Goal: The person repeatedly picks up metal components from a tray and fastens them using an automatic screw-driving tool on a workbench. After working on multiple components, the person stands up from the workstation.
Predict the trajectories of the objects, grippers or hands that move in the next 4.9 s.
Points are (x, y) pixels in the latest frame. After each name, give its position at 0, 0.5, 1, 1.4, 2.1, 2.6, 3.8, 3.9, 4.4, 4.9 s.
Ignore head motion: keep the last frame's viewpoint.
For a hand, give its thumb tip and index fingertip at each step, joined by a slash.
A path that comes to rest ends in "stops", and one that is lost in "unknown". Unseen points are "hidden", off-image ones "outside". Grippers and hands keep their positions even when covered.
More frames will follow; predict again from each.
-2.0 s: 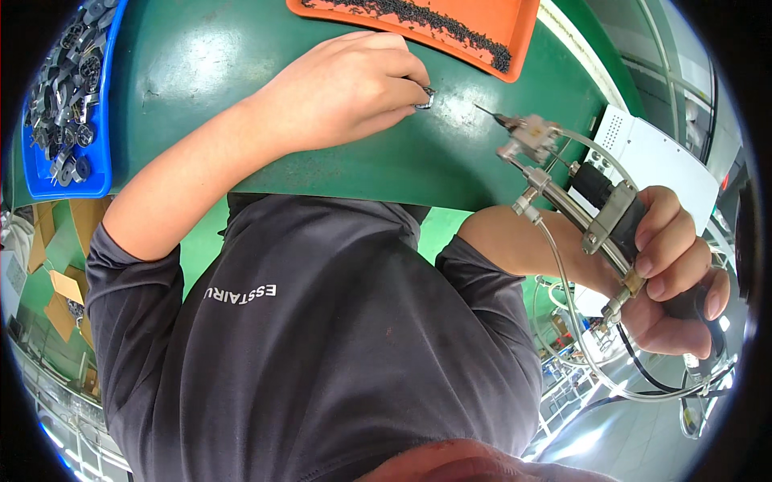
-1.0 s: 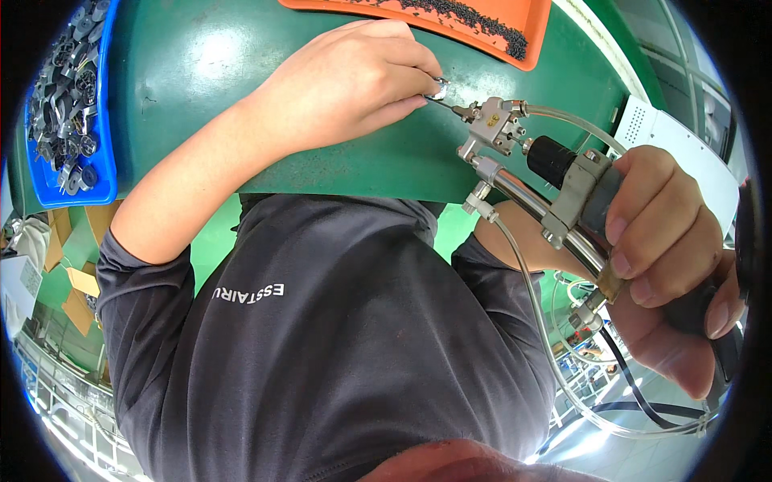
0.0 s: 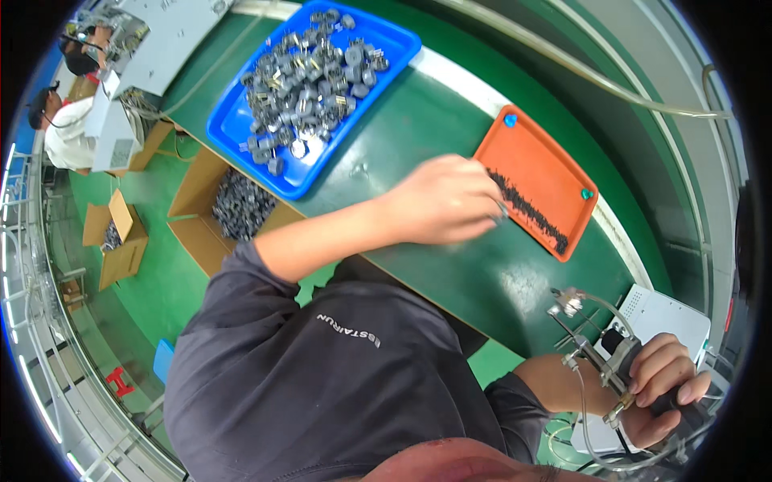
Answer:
automatic screwdriver with air hoses: (624, 358) (642, 330) (651, 341) (649, 333) (663, 347) (664, 351) (661, 353) (661, 358) (662, 366) (688, 383)
small round metal component: (501, 211) (283, 93) hidden hidden hidden hidden hidden hidden hidden hidden
left hand: (482, 218)/(490, 211) (305, 88)/(299, 80) (304, 62)/(297, 50) (269, 143)/(237, 133) (249, 126)/(247, 116) (234, 140)/(222, 138) unknown
right hand: (664, 427)/(679, 389) (681, 383)/(689, 352) (688, 388)/(697, 362) (693, 360)/(697, 342) (695, 350)/(697, 335) (690, 351)/(695, 337) (696, 357)/(701, 346) (695, 357)/(702, 345) (690, 366)/(698, 356) (681, 369)/(688, 355)

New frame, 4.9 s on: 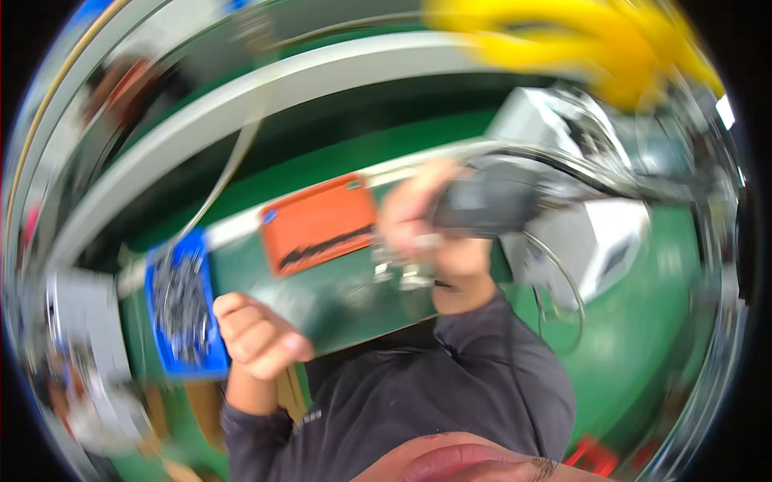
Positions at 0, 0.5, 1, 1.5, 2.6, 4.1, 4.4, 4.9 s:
automatic screwdriver with air hoses: (464, 211) (468, 189) (429, 150) (401, 133) (383, 156) (368, 160) (382, 157) (430, 216)
left hand: (295, 327)/(294, 336) (372, 288)/(372, 289) (370, 274)/(372, 274) (355, 266)/(358, 261) (370, 275)/(376, 272) (364, 272)/(371, 268) (371, 271)/(372, 268) (386, 283)/(390, 281)
right hand: (404, 236)/(416, 210) (393, 216)/(413, 199) (382, 193)/(402, 181) (364, 184)/(373, 161) (348, 212)/(360, 187) (341, 218)/(356, 196) (352, 218)/(366, 195) (414, 186)/(408, 157)

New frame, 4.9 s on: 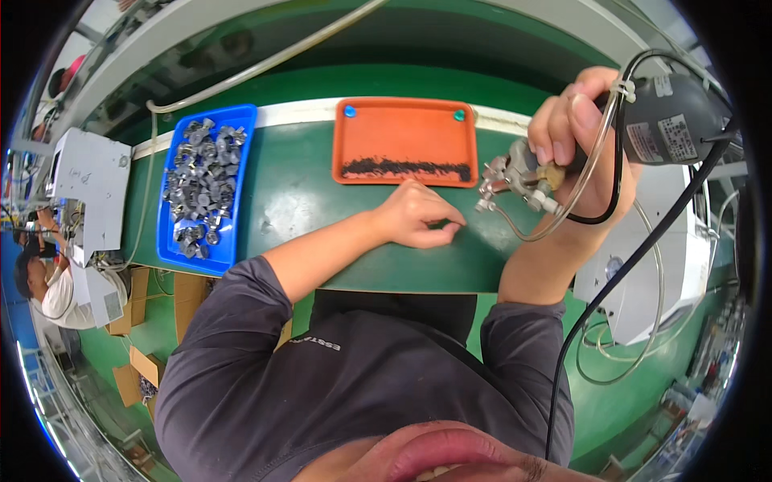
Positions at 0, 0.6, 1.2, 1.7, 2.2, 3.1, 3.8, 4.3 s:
automatic screwdriver with air hoses: (579, 147) (559, 160) (530, 148) (548, 165) (525, 148) (537, 181) (523, 212) (516, 209)
small round metal component: hidden hidden hidden hidden hidden (371, 189) (426, 219) (426, 219)
left hand: (448, 225)/(453, 223) (362, 312)/(404, 282) (242, 315)/(272, 404) (301, 156)/(345, 164) (197, 106)/(186, 95) (370, 192)/(369, 171) (427, 207)/(431, 194) (413, 203)/(412, 187)
right hand: (574, 105)/(574, 74) (629, 117)/(613, 97) (613, 97)/(581, 71) (612, 128)/(593, 101) (604, 130)/(596, 103) (662, 185)/(620, 141) (641, 274)/(603, 210) (621, 248)/(583, 191)

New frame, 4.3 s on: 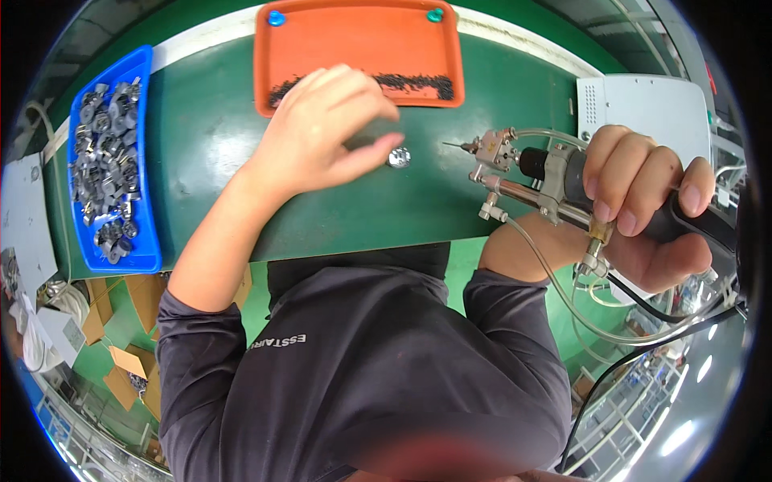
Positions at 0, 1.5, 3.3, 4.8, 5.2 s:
automatic screwdriver with air hoses: (572, 181) (514, 165) (513, 179) (559, 185) (544, 189)
left hand: (380, 136)/(380, 115) (394, 163)/(398, 151) stops
right hand: (697, 289)/(690, 209) (660, 322)/(648, 218) (646, 331)/(636, 228) (695, 296)/(689, 244) (698, 286)/(689, 238)

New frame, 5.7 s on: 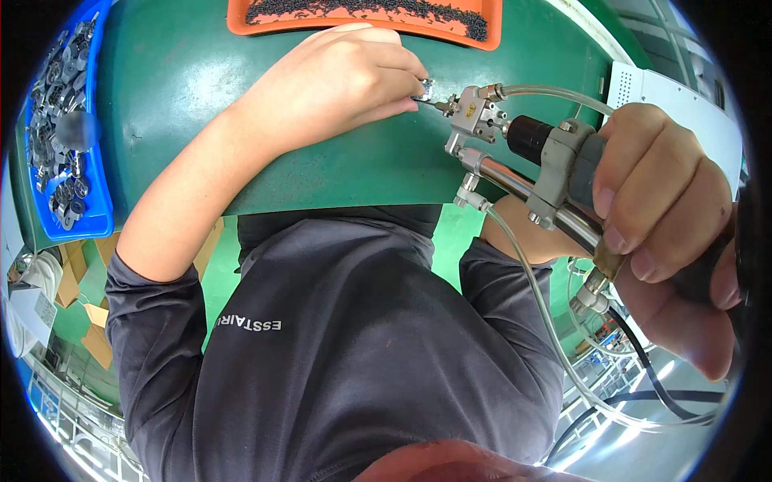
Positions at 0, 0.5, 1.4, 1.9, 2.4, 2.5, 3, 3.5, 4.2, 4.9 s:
automatic screwdriver with air hoses: (571, 167) (638, 248) (642, 198) (658, 177) (657, 220) (651, 222) (631, 194) (615, 184) (610, 177) (608, 164)
small round metal component: hidden hidden hidden hidden hidden (175, 21) (407, 82) (408, 90) (428, 95) (425, 99)
left hand: (404, 102)/(411, 85) (409, 120)/(403, 103) unknown
right hand: (673, 401)/(692, 326) (697, 348)/(713, 292) (691, 317)/(704, 253) (695, 321)/(706, 252) (691, 329)/(718, 267) (695, 349)/(726, 282) (695, 354)/(727, 294) (675, 382)/(713, 316) (672, 399)/(713, 322) unknown

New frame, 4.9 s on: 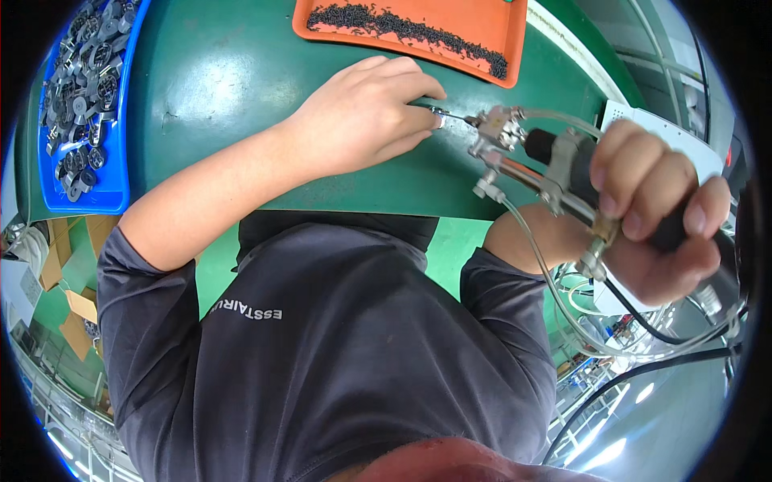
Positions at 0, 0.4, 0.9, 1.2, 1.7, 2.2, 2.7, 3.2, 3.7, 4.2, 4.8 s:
automatic screwdriver with air hoses: (575, 166) (619, 205) (584, 192) (568, 188) (564, 187) (545, 170) (668, 286) (690, 240) (677, 280) (673, 263) (676, 253)
small round metal component: (434, 117) (433, 113) (432, 113) (435, 115) (437, 115) (439, 115) (421, 36) hidden hidden hidden hidden
left hand: (422, 130)/(427, 118) (413, 126)/(425, 117) (414, 123)/(427, 108) (414, 124)/(428, 109) (415, 122)/(428, 108) (417, 128)/(426, 113) (401, 54)/(399, 43) (79, 112)/(75, 107) (141, 193)/(123, 184) outside outside
right hand: (706, 296)/(701, 232) (699, 332)/(709, 276) (708, 332)/(721, 283) (699, 332)/(704, 271) (701, 295)/(691, 230) (687, 324)/(669, 233) (705, 390)/(726, 347) unknown

